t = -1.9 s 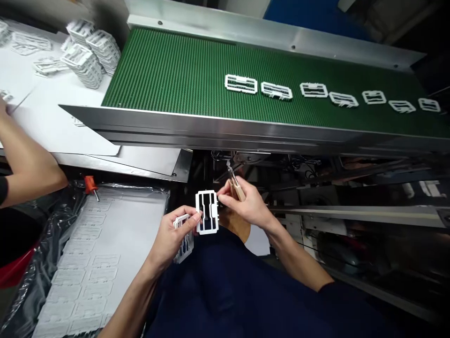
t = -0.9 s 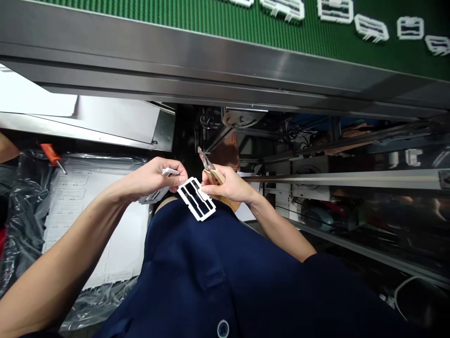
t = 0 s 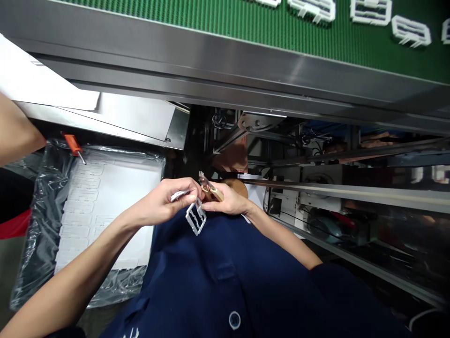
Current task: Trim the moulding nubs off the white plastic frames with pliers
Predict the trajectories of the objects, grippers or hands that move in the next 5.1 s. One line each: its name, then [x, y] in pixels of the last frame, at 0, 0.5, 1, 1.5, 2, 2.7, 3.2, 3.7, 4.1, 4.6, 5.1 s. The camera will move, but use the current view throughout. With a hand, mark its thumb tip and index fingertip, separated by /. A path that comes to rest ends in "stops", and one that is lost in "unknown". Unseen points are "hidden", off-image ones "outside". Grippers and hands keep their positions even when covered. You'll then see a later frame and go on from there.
tan-handled cutting pliers: [210, 188] [213, 200] [213, 199] [214, 195] [219, 185] [220, 191] [220, 183] [219, 179] [229, 171] [202, 173] outside
white plastic frame: [196, 217] [192, 219] [194, 218] [195, 218] [184, 204] [188, 208] [189, 207] [197, 191] [216, 184] [191, 186] hidden
stack of white plastic frames: [179, 196] [173, 198] [176, 196] [178, 195] [175, 210] [177, 215] [179, 213] [185, 203] [189, 195] [188, 192] [173, 195]
left hand: [201, 197]/[196, 204] [194, 198]/[190, 204] [193, 197]/[188, 203] [197, 195]/[192, 202] [185, 183]/[198, 182] [186, 189]/[203, 187] [183, 186]/[202, 184] [187, 169]/[200, 166] [194, 163]/[205, 169] [189, 168]/[186, 164] [178, 166]/[179, 165]
right hand: [201, 210]/[202, 199] [225, 205]/[218, 197] [228, 201]/[228, 196] [226, 196]/[232, 196] [229, 190]/[229, 187] [229, 193]/[227, 190] [224, 188]/[229, 190] [204, 197]/[212, 192] [222, 185]/[226, 180] [207, 182]/[209, 179] outside

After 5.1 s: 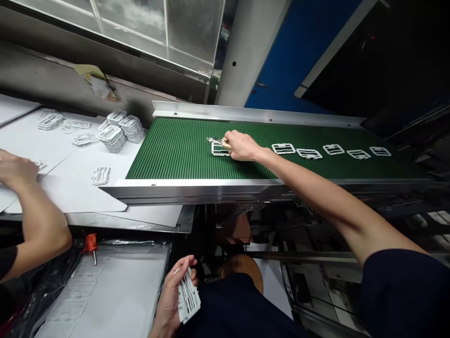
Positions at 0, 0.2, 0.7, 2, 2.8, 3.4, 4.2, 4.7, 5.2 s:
tan-handled cutting pliers: [221, 143] [231, 123] [233, 237] [234, 252] [229, 268] [231, 278] [244, 298] [249, 297] [252, 295]
stack of white plastic frames: [188, 296] [180, 290] [189, 299] [186, 291] [195, 309] [192, 309] [203, 298] [213, 293] hidden
white plastic frame: [221, 148] [217, 151] [214, 269] [220, 285] [214, 301] [215, 319] [224, 330] [230, 329] hidden
left hand: [193, 258]/[193, 256] [184, 250]/[190, 252] [208, 263]/[203, 265] [211, 279]/[203, 287] [207, 280]/[205, 285] [207, 295]/[207, 302] [224, 295]/[220, 304] [232, 294]/[226, 302] unknown
right hand: [232, 148]/[227, 142] [226, 155]/[228, 148] [228, 249]/[229, 251] [231, 279]/[233, 269] [224, 296]/[224, 287] [224, 311]/[223, 300] [257, 304]/[253, 296] [263, 302]/[257, 290] [266, 291]/[266, 290]

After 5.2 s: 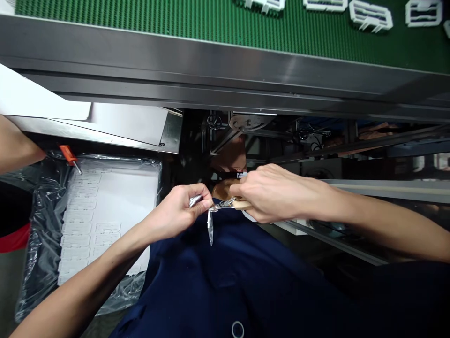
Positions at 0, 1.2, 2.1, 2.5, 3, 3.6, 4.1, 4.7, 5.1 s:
tan-handled cutting pliers: [231, 204] [224, 184] [229, 185] [232, 190] [227, 185] [173, 142] [125, 163] [117, 164] [107, 186]
stack of white plastic frames: hidden [188, 208] [189, 221] [187, 223] [173, 214] [158, 204] [136, 219] [124, 228] [141, 219]
white plastic frame: hidden [202, 198] [202, 205] [201, 207] [186, 195] [168, 180] [135, 198] [129, 201] [137, 210]
right hand: [247, 202]/[247, 201] [213, 195]/[220, 194] [227, 193]/[232, 190] [236, 197]/[239, 191] [233, 196]/[235, 189] [166, 172]/[175, 163] [127, 186]/[137, 174] [121, 190]/[131, 176] [114, 202]/[123, 197]

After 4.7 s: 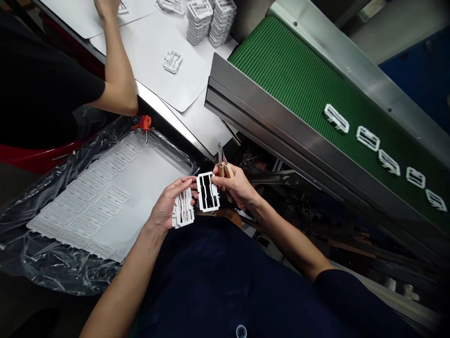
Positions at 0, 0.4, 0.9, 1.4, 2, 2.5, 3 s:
tan-handled cutting pliers: [224, 163] [204, 173] [224, 184] [239, 177] [203, 196] [212, 134] [209, 138]
stack of white plastic frames: [183, 208] [192, 208] [191, 203] [192, 201] [192, 204] [134, 242] hidden
white plastic frame: [207, 192] [200, 200] [195, 196] [214, 184] hidden hidden hidden
left hand: [194, 181]/[198, 178] [194, 178]/[202, 183] [186, 176]/[200, 172] [185, 170]/[203, 171] [193, 181]/[196, 179] [132, 218]/[133, 221] [113, 205]/[101, 200]
right hand: [212, 181]/[216, 174] [197, 185]/[201, 185] [211, 197]/[216, 194] [223, 191]/[228, 188] [201, 202]/[204, 200] [207, 137]/[216, 130] [127, 192]/[121, 188]

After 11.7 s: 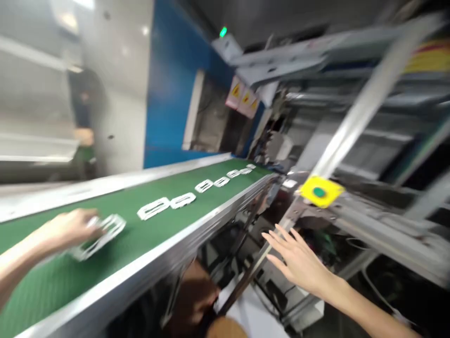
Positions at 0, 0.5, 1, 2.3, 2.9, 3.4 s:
right hand: [270, 253]/[262, 234] outside outside outside outside outside

